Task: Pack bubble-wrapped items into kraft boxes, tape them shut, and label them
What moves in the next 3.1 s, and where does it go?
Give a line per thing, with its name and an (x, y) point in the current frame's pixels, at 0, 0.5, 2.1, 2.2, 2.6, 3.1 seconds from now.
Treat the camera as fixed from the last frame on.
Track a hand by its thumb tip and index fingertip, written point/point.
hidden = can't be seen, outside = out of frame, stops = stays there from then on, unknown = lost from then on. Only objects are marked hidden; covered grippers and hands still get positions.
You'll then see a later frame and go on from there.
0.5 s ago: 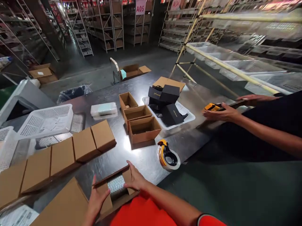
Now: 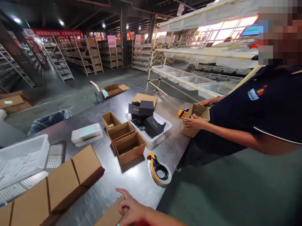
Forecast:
small kraft cardboard box: (112, 217) outside hidden hidden outside outside
yellow tape dispenser: (159, 169) (159, 169) outside outside outside outside
right hand: outside/(122, 217) outside/(114, 193) (125, 220)/outside (124, 221)/outside (128, 217)/(139, 224) (129, 215)/(139, 222)

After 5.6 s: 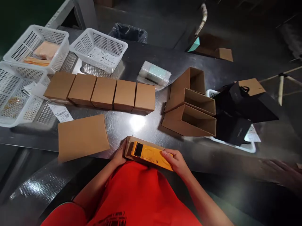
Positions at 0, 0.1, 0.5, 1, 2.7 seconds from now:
small kraft cardboard box: (142, 153) (143, 153) (149, 154) (144, 153) (123, 90)
yellow tape dispenser: (151, 155) (151, 156) (160, 159) (178, 163) (184, 149)
right hand: (161, 151)/(168, 161) (161, 151)/(168, 161) (170, 158)/(174, 165) (176, 158)/(179, 164) (207, 140)/(222, 136)

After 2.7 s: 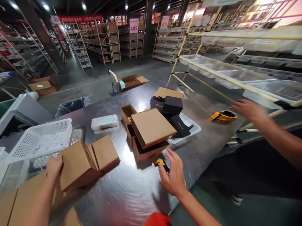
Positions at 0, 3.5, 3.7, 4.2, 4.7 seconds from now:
bubble-wrapped mint-colored item: (105, 123) (112, 222) (119, 224) (119, 220) (117, 218)
left hand: (65, 152)/(62, 152) outside outside outside/(93, 220) unknown
right hand: (160, 164)/(163, 153) (136, 213)/(123, 183) (141, 210)/(131, 183) (140, 208)/(130, 183) (141, 210)/(130, 189)

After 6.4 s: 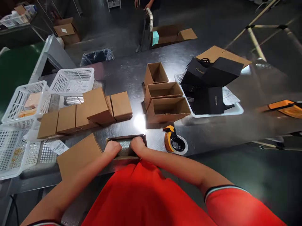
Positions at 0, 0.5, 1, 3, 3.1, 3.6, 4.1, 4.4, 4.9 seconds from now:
kraft cardboard box: (126, 153) (127, 153) (129, 155) (127, 155) (127, 155) (125, 155) (133, 157) (137, 158) (134, 154)
bubble-wrapped mint-colored item: (125, 146) (128, 151) (129, 150) hidden hidden hidden hidden hidden hidden
yellow tape dispenser: (175, 141) (175, 141) (175, 141) (175, 141) (175, 141) (175, 141) (174, 146) (140, 155) (143, 159)
right hand: (132, 145)/(132, 148) (146, 146)/(140, 135) (137, 148)/(139, 140) (137, 153)/(140, 139) (135, 155)/(138, 140) (140, 151)/(140, 140) (175, 156)/(175, 153) (156, 153)/(157, 161) (155, 154)/(157, 161)

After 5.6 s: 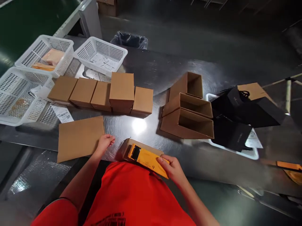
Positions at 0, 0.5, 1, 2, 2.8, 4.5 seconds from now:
kraft cardboard box: (139, 154) (141, 154) (142, 155) (154, 158) (183, 174) (148, 142)
yellow tape dispenser: (148, 160) (145, 160) (145, 159) (190, 177) hidden (203, 160)
left hand: (116, 137)/(114, 140) (125, 144)/(126, 146) (129, 162)/(127, 144) (125, 158)/(132, 139) (162, 176)/(175, 154) (141, 140)/(135, 135)
right hand: (157, 157)/(164, 167) (154, 156)/(162, 167) (155, 157)/(163, 167) (190, 173)/(197, 181) (190, 158)/(190, 160) (174, 134)/(183, 126)

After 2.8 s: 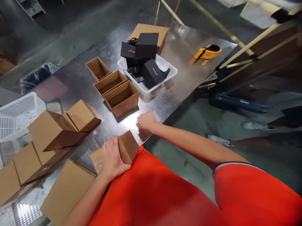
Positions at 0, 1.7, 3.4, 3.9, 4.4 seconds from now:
small kraft cardboard box: (53, 131) (53, 131) hidden (98, 104) (98, 104)
kraft cardboard box: (116, 154) (106, 142) (61, 152) (83, 118) (119, 91)
left hand: (127, 160)/(119, 137) (108, 145)/(107, 144) (50, 152)/(36, 158) (94, 123)/(76, 121) (112, 114)/(110, 105)
right hand: (137, 124)/(142, 123) (118, 118)/(116, 108) unknown

